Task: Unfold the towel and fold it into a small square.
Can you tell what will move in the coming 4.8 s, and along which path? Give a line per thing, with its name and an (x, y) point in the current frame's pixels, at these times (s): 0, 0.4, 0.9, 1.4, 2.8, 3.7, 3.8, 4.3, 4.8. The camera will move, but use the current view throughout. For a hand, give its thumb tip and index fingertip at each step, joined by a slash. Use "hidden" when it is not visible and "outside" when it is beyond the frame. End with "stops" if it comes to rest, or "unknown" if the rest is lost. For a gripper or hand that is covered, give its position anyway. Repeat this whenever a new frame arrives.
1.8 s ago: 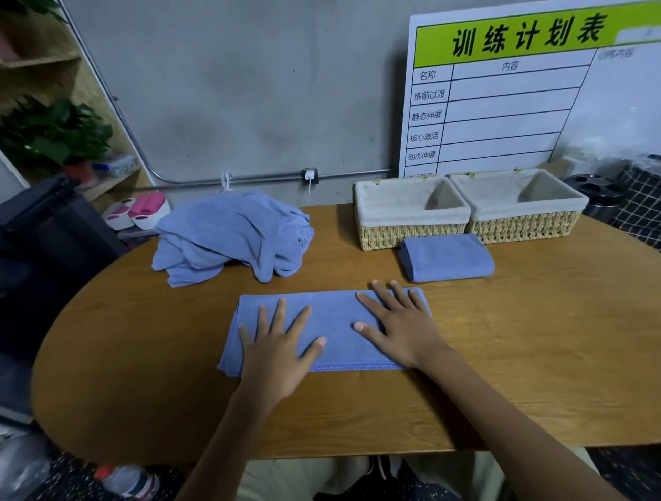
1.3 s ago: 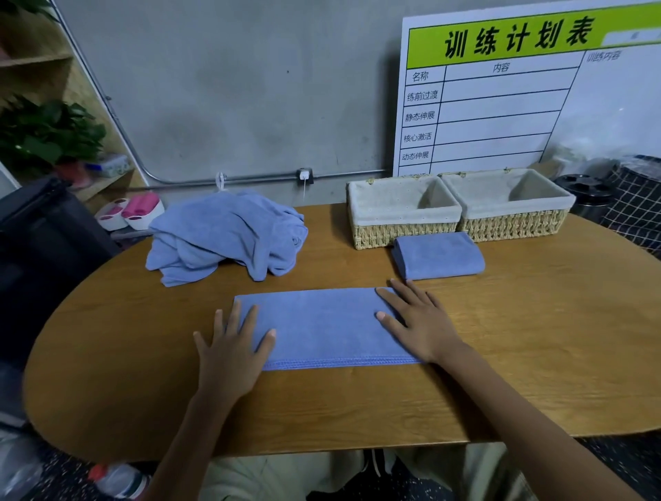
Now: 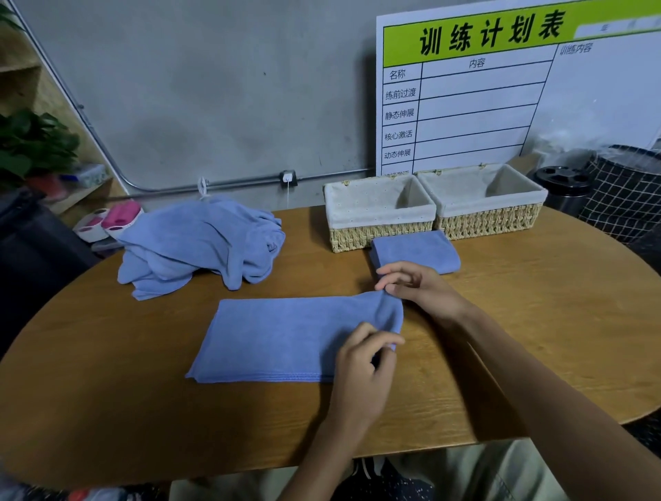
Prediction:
blue towel: (302, 338) (282, 337) (270, 335) (275, 341) (289, 338) (285, 320) (282, 319) (282, 293) (285, 295)
left hand: (389, 343)/(405, 343) (344, 329)/(346, 322) (270, 335)/(266, 327) (280, 350)/(274, 339) (346, 400)/(317, 384) (258, 352)/(250, 362) (249, 337)/(240, 354) (241, 266)/(240, 268) (254, 286)/(246, 275)
right hand: (387, 289)/(378, 274) (366, 290)/(351, 273) (276, 283)/(267, 271) (287, 300)/(284, 292) (327, 316)/(318, 302) (323, 371)/(310, 320) (312, 357)/(307, 320) (306, 254)/(320, 279) (302, 270)/(316, 259)

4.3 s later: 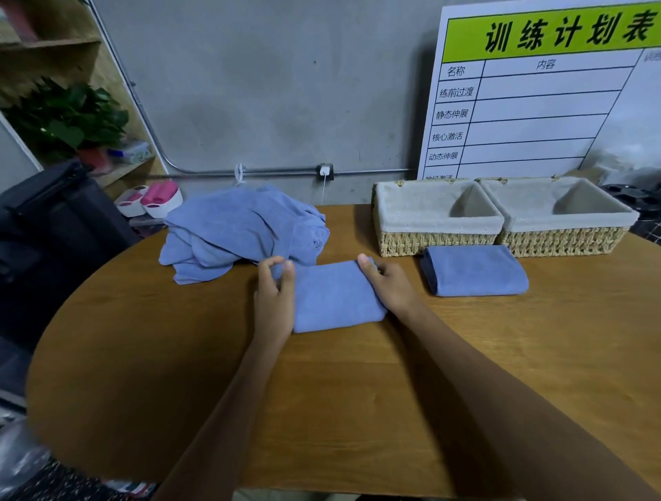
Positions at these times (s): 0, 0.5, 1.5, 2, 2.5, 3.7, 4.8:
blue towel: (330, 296) (331, 298) (436, 351) (460, 344) (501, 248) (486, 262) (486, 262)
blue towel with printed logo: (251, 224) (251, 224) (251, 224) (251, 224) (251, 224) (251, 224) (324, 345)
left hand: (291, 263)/(288, 264) (299, 284)/(291, 271) (415, 326)/(405, 318) (439, 341)/(409, 293) (470, 248)/(441, 202) (350, 320)/(352, 322) (323, 306)/(316, 307)
right hand: (358, 257)/(371, 286) (350, 273)/(365, 262) (450, 322)/(458, 310) (471, 329)/(490, 308) (520, 227)/(544, 208) (381, 317)/(378, 311) (346, 326)/(343, 317)

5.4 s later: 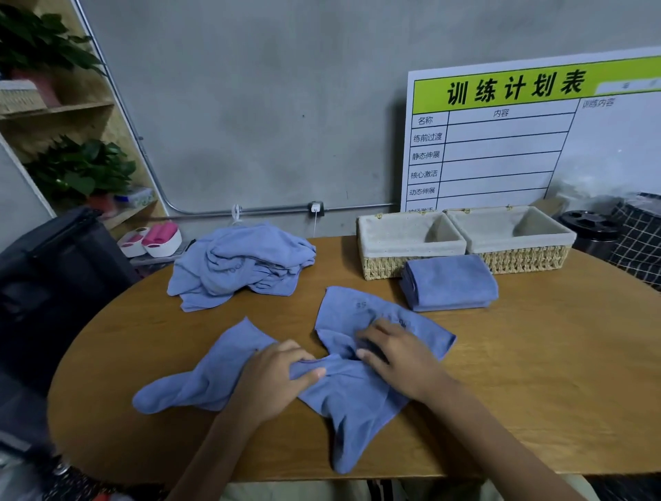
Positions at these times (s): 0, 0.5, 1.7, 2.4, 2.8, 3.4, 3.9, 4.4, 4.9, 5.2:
blue towel with printed logo: (320, 374) (321, 375) (326, 337) (359, 264) (375, 369) (377, 400) (381, 399) (385, 400) (379, 399) (378, 400)
left hand: (321, 365)/(315, 369) (322, 360)/(320, 372) (237, 262)/(228, 269) (216, 204)/(220, 195) (287, 282)/(294, 282) (322, 361)/(311, 334) (311, 340)/(310, 326) (236, 340)/(242, 341) (268, 333)/(264, 324) (273, 343)/(257, 329)
right hand: (357, 351)/(359, 343) (327, 364)/(319, 348) (412, 240)/(435, 251) (537, 163)/(555, 186) (446, 261)/(476, 265) (446, 346)/(448, 337) (452, 335)/(448, 321) stops

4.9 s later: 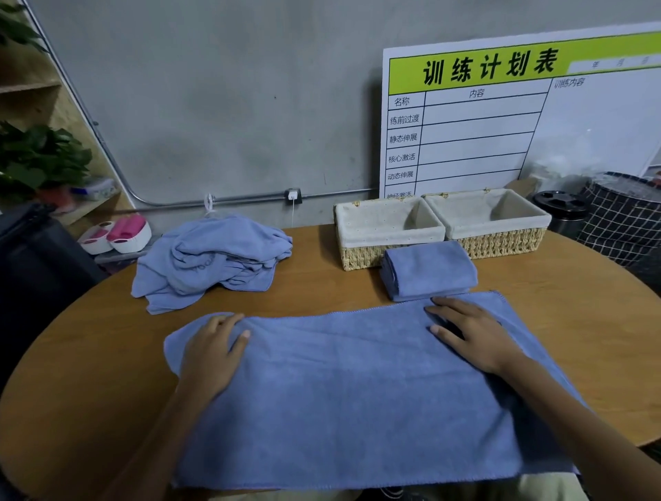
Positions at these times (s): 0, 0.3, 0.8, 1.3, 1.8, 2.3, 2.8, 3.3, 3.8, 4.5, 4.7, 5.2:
blue towel with printed logo: (362, 393) (361, 394) (363, 382) (364, 385) (373, 385) (371, 386) (362, 389) (355, 388) (357, 387) (346, 396) (348, 396) (351, 390)
left hand: (243, 332)/(239, 323) (249, 343)/(231, 328) (251, 332)/(231, 318) (180, 346)/(172, 339) (186, 327)/(178, 340) (171, 321)/(177, 313) (161, 353)/(179, 336) (146, 376)/(152, 355) (156, 395)/(152, 364) (260, 366)/(240, 331) (272, 358)/(250, 323) (264, 359)/(242, 325)
right hand: (433, 326)/(428, 310) (433, 325)/(427, 308) (435, 325)/(431, 308) (436, 323)/(435, 309) (307, 367)/(304, 351) (294, 380)/(289, 357) (294, 380)/(289, 357) (295, 380)/(289, 358) (294, 380)/(288, 357) (460, 329)/(455, 313) (456, 327)/(451, 304) (479, 320)/(488, 300)

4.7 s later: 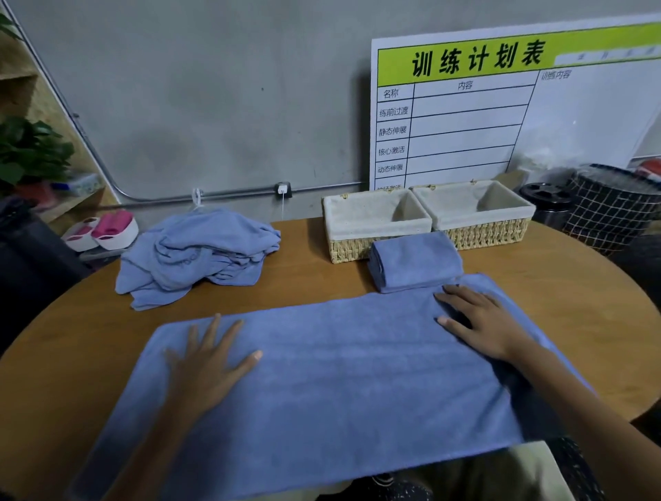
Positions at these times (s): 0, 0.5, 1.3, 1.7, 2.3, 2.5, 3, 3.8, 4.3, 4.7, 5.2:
blue towel with printed logo: (336, 387) (339, 382) (345, 382) (350, 379) (350, 375) (346, 375) (348, 372) (340, 364) (333, 385) (334, 350) (338, 361)
left hand: (259, 352)/(238, 318) (251, 353)/(229, 319) (274, 310)/(269, 307) (285, 315)/(280, 302) (291, 297)/(285, 299) (276, 299)/(266, 300) (253, 307)/(243, 310) (218, 297)/(223, 295) (211, 395)/(214, 383) (228, 359)/(221, 357) (211, 384)/(212, 380)
right hand: (442, 317)/(438, 295) (464, 310)/(473, 290) (450, 288)/(464, 285) (452, 280)/(466, 292) (338, 304)/(343, 299) (347, 296)/(358, 291) (391, 290)/(400, 289) (413, 276)/(422, 278) (443, 372)/(450, 370) (439, 336)/(450, 333) (465, 342)/(483, 340)

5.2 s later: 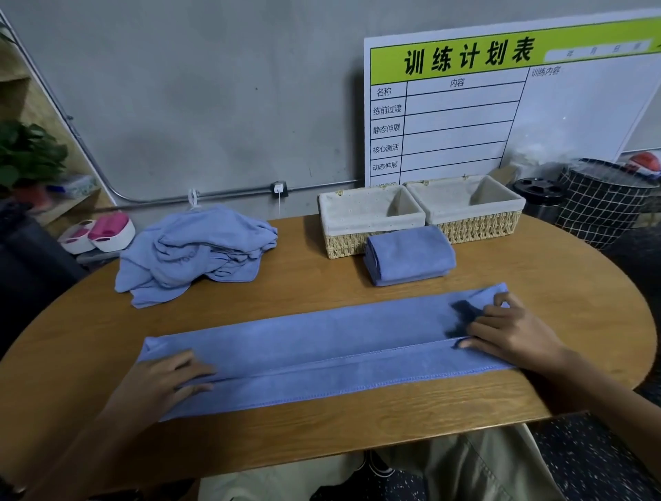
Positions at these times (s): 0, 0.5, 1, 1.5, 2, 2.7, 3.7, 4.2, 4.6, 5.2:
left hand: (212, 376)/(213, 373) (202, 416)/(203, 392) (163, 391)/(154, 405) (227, 351)/(228, 339) (161, 338)/(157, 333) (163, 325)/(162, 328) (283, 322)/(284, 309) (337, 340)/(325, 309) (281, 338)/(269, 310) (347, 329)/(343, 304)
right hand: (458, 330)/(475, 329) (477, 350)/(501, 352) (524, 334)/(531, 343) (464, 309)/(462, 301) (495, 287)/(498, 282) (494, 272)/(497, 277) (420, 298)/(421, 297) (368, 330)/(361, 318) (408, 325)/(400, 299) (413, 306)/(411, 297)

